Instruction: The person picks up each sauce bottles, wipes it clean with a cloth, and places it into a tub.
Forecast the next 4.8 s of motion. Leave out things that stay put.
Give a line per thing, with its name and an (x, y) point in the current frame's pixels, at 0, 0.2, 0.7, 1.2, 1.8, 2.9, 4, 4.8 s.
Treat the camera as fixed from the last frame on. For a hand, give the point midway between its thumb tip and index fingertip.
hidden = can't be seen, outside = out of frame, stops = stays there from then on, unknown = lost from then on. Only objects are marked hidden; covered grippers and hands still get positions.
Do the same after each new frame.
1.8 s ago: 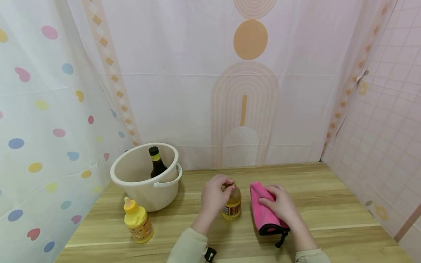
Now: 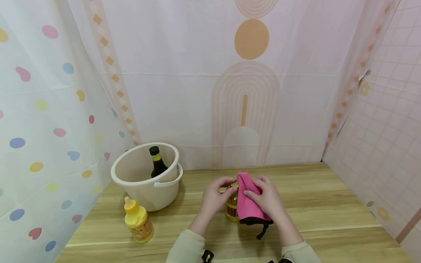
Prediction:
pink cloth with black trim: (251, 199) (251, 201) (253, 206) (254, 208) (256, 216) (253, 197) (253, 207) (254, 209)
right hand: (235, 185) (236, 186) (239, 191) (239, 193) (240, 205) (238, 180) (238, 192) (240, 193)

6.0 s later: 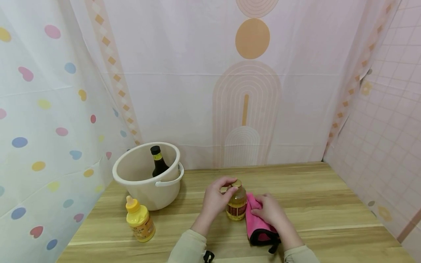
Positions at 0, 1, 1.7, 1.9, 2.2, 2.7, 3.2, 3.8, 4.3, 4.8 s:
pink cloth with black trim: (258, 220) (267, 208) (269, 207) (269, 207) (268, 207) (268, 205) (260, 199) (247, 200) (248, 204) (250, 207)
right hand: (241, 206) (254, 190) (256, 189) (256, 189) (256, 189) (255, 187) (249, 180) (233, 183) (233, 189) (236, 192)

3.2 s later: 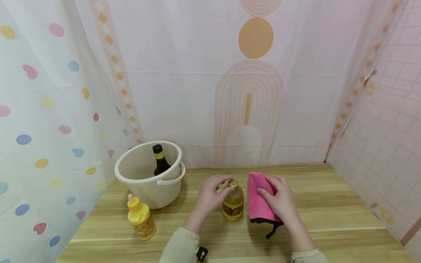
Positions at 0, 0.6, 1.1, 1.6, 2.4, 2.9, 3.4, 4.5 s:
pink cloth with black trim: (261, 199) (249, 200) (249, 204) (251, 207) (253, 212) (254, 218) (260, 215) (244, 199)
right hand: (250, 181) (235, 183) (235, 189) (237, 192) (238, 195) (238, 205) (244, 196) (232, 184)

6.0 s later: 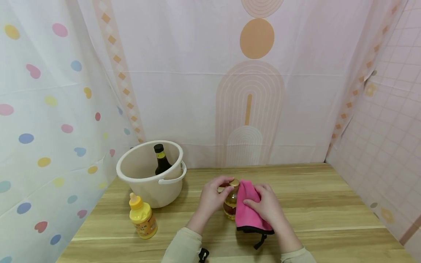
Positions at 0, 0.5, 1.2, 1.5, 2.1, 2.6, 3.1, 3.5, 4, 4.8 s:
pink cloth with black trim: (250, 208) (250, 209) (252, 211) (253, 215) (254, 220) (264, 212) (268, 206) (267, 206) (267, 205) (250, 199)
right hand: (237, 192) (238, 193) (239, 196) (240, 199) (239, 205) (250, 194) (255, 189) (255, 189) (254, 188) (239, 180)

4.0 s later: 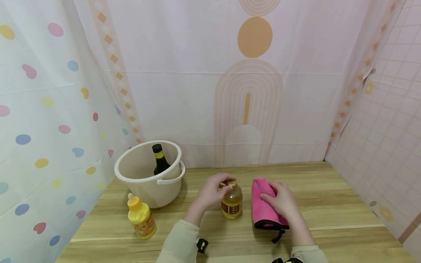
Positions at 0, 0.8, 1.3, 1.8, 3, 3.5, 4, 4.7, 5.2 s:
pink cloth with black trim: (266, 205) (249, 199) (244, 201) (245, 204) (248, 209) (250, 214) (252, 219) (252, 195) (245, 199)
right hand: (253, 188) (238, 179) (230, 185) (231, 189) (235, 195) (236, 200) (237, 203) (238, 178) (230, 185)

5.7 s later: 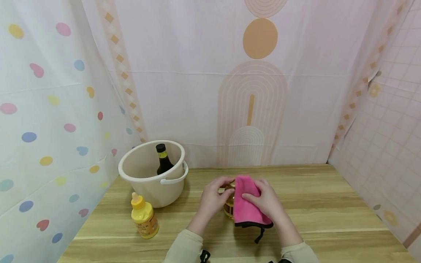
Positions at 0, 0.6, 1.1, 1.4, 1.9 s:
pink cloth with black trim: (249, 202) (251, 207) (252, 208) (252, 209) (254, 213)
right hand: (234, 188) (236, 192) (238, 193) (238, 194) (239, 198)

